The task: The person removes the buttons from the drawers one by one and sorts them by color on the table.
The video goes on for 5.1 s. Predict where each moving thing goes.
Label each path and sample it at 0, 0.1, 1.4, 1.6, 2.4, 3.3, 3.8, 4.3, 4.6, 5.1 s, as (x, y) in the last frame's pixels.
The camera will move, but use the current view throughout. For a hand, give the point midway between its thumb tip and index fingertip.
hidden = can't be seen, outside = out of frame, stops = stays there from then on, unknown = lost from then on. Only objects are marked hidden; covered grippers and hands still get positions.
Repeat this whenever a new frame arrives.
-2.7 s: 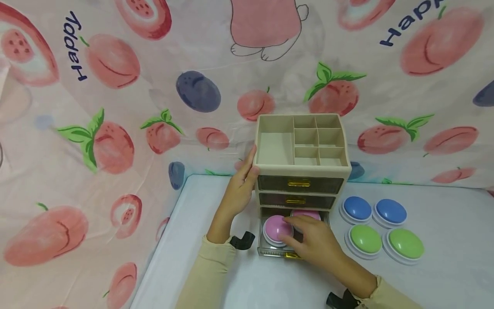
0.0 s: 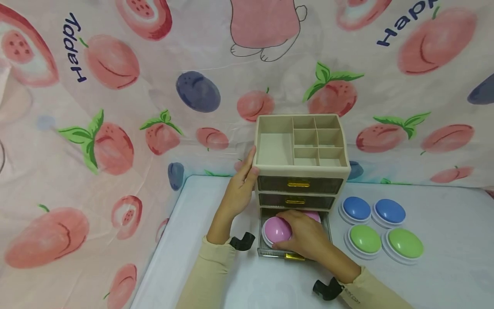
pink round button: (277, 231) (277, 231) (360, 248) (372, 252) (380, 276) stops
right hand: (275, 231) (276, 230) (354, 245) (364, 250) (374, 272) (373, 275) (366, 254) (326, 237) (307, 231) (303, 222)

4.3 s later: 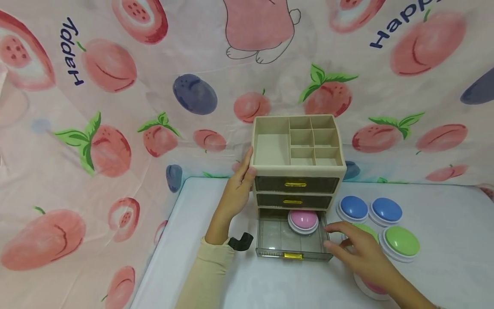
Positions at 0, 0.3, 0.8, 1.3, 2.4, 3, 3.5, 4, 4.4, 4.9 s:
pink round button: (303, 221) (303, 221) (302, 221) (301, 222) (295, 230) (295, 230) (293, 230) (313, 230) (374, 242) (432, 265)
right hand: (323, 237) (304, 231) (300, 222) (296, 222) (293, 228) (293, 228) (292, 229) (310, 228) (366, 239) (421, 256)

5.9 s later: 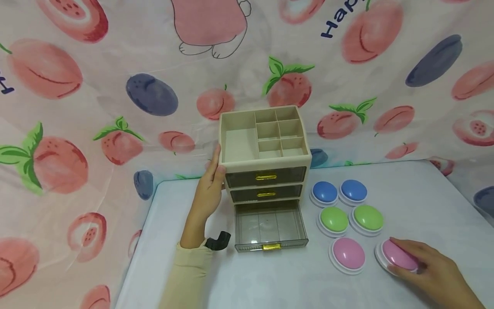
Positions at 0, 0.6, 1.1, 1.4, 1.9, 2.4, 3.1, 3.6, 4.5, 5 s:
pink round button: (397, 257) (385, 253) stops
clear drawer with gold handle: (270, 228) (270, 228) (270, 228) (270, 228) (270, 228) (270, 228) (270, 228) (269, 228) (270, 228) (269, 217)
right hand: (390, 253) (379, 249) (377, 251) (376, 251) (376, 251) (371, 232) (279, 242) (264, 244) (264, 242) (263, 226)

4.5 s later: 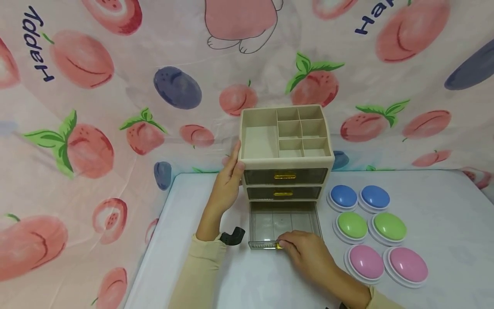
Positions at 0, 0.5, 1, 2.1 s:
clear drawer with gold handle: (285, 228) (284, 218) (283, 210) (283, 209)
right hand: (279, 242) (279, 225) (277, 211) (283, 219)

